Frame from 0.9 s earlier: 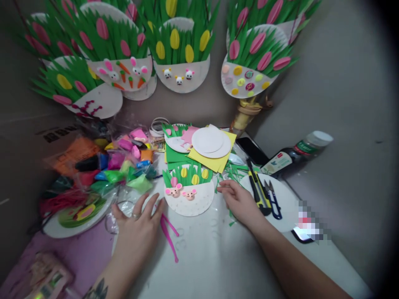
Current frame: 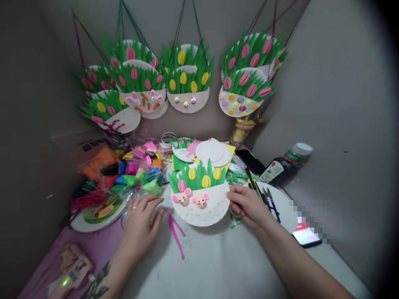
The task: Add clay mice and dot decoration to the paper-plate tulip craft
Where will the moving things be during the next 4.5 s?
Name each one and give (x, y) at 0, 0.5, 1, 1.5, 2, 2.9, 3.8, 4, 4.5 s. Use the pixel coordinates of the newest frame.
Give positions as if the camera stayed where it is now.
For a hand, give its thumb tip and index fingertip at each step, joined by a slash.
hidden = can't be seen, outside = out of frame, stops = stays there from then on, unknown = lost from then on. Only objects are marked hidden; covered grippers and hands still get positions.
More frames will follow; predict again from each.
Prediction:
paper-plate tulip craft with clay mice: (199, 195) (192, 155) (196, 157) (196, 155) (193, 157) (191, 158) (187, 161) stops
left hand: (160, 210)/(165, 201) (168, 170)/(167, 178) (172, 175)/(172, 183) (175, 177)/(174, 178) (168, 172)/(168, 174) (165, 169)/(164, 170) (163, 168)/(160, 171) stops
right hand: (224, 192)/(232, 199) (224, 156)/(228, 164) (224, 156)/(227, 162) (226, 156)/(228, 163) (220, 157)/(224, 163) (218, 158)/(220, 165) (211, 165)/(213, 158) (209, 166)/(212, 159) (210, 164)/(213, 162)

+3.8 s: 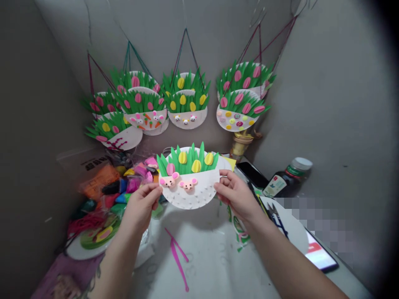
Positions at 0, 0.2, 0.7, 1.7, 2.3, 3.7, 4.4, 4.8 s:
paper-plate tulip craft with clay mice: (189, 178) (190, 177) (191, 178) (198, 196) (204, 178) (204, 175) (202, 177) (193, 204)
left hand: (166, 187)/(162, 189) (166, 187)/(163, 190) (167, 188)/(163, 190) (146, 185)/(137, 179) (171, 190)/(178, 180) (178, 197)/(180, 198) (145, 183)/(144, 188) (125, 183)/(120, 190)
right hand: (213, 183)/(215, 176) (211, 184)/(214, 177) (212, 183)/(215, 179) (217, 192)/(220, 193) (228, 178)/(232, 180) (229, 176)/(233, 178) (226, 177)/(231, 180) (213, 199)/(216, 203)

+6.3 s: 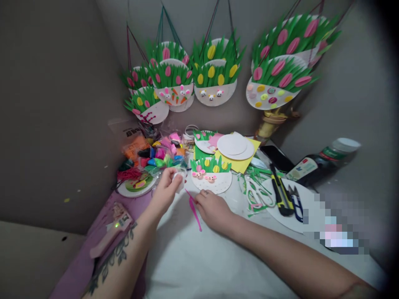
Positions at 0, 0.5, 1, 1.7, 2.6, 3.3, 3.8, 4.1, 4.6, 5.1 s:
small plastic bag of white clay: (178, 179) (182, 177) (191, 187) (190, 183) (192, 183) (190, 181) (190, 189) (193, 190) (192, 186) (191, 186)
thin pink sculpting tool: (192, 198) (200, 186) (213, 169) (215, 174) (216, 180) (211, 178) (203, 181) (202, 179) (233, 160) (216, 179)
left hand: (180, 175)/(179, 174) (185, 179)/(184, 172) (198, 194)/(198, 181) (195, 195)/(194, 178) (193, 192)/(192, 181) (192, 185)/(193, 178) (198, 194)/(202, 186) (201, 193)/(204, 189) (189, 191)/(193, 182) (190, 193)/(193, 181)
right hand: (198, 205)/(196, 206) (201, 204)/(203, 205) (212, 172)/(217, 180) (208, 184)/(209, 186) (208, 189)/(208, 193) (210, 184)/(203, 183) (203, 185)/(204, 190) (203, 181)/(202, 186) (238, 169)/(227, 177) (218, 188)/(212, 187)

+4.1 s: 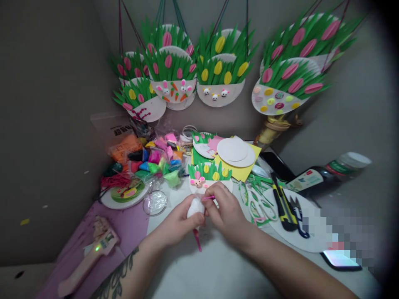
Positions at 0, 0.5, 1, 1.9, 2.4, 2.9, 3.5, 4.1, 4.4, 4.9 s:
small plastic bag of white clay: (196, 208) (195, 206) (194, 206) (195, 204) (196, 205) (197, 205) (184, 226) hidden hidden hidden
thin pink sculpting tool: (210, 198) (274, 191) (244, 207) (234, 208) (220, 198) (211, 195) (238, 186) (225, 209) (216, 202) (217, 193)
tiny piece of white clay: hidden hidden hidden hidden hidden hidden (214, 199) (194, 206) hidden hidden
left hand: (206, 213)/(207, 204) (192, 211)/(196, 196) (193, 213)/(196, 196) (197, 210)/(199, 197) (201, 213)/(200, 197) (200, 213)/(200, 198) (185, 229)/(189, 221) (195, 205)/(196, 205) (189, 197)/(191, 201) (185, 196)/(181, 203)
right hand: (208, 197)/(207, 203) (267, 196)/(249, 204) (232, 213)/(226, 214) (227, 212)/(219, 214) (222, 198)/(218, 203) (216, 191)/(217, 193) (236, 183)/(234, 185) (214, 208)/(208, 209) (219, 203)/(213, 204) (228, 186)/(224, 188)

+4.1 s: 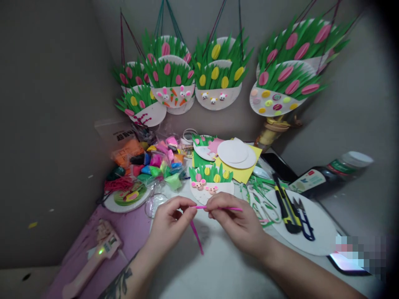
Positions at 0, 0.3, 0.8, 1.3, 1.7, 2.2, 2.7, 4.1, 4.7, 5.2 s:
small plastic bag of white clay: hidden hidden hidden (171, 231) (171, 231) (180, 206) (188, 198) (185, 196) (188, 200) (186, 200)
thin pink sculpting tool: (218, 208) (213, 202) (215, 193) (207, 237) (208, 232) stops
left hand: (195, 208)/(196, 207) (189, 200)/(191, 203) (184, 198)/(181, 206) (168, 186)/(167, 185) (166, 183)/(166, 190) (171, 190)/(175, 191) (188, 204)/(187, 204) (187, 202)/(187, 199) (192, 206)/(190, 202) (191, 205)/(190, 201)
right hand: (213, 210)/(207, 211) (218, 204)/(212, 206) (226, 188)/(222, 190) (194, 219)/(190, 218) (182, 223)/(182, 226) (189, 203)/(190, 207) (197, 193)/(201, 196) (197, 188)/(199, 194) (195, 189)/(196, 197) (195, 188)/(195, 194)

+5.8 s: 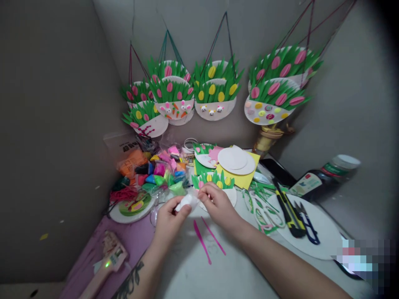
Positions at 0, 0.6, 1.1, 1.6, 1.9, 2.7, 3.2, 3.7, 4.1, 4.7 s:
small plastic bag of white clay: (188, 202) (196, 157) (181, 162) stops
tiny piece of white clay: hidden hidden hidden (212, 212) hidden hidden hidden hidden (195, 218) hidden
left hand: (190, 205)/(190, 202) (157, 191)/(171, 187) (155, 193)/(175, 182) (194, 192)/(211, 187) (196, 191)/(210, 184) (179, 196)/(198, 189) (180, 197)/(201, 189) (182, 197)/(203, 188) (175, 195)/(195, 184) (171, 195)/(192, 186)
right hand: (200, 192)/(201, 200) (203, 152)/(203, 159) (198, 171)/(196, 173) (219, 213)/(208, 206) (221, 209)/(215, 210) (204, 242)/(195, 220) (205, 248)/(194, 207) (198, 248)/(192, 209) (202, 246)/(196, 214) (201, 260)/(192, 216)

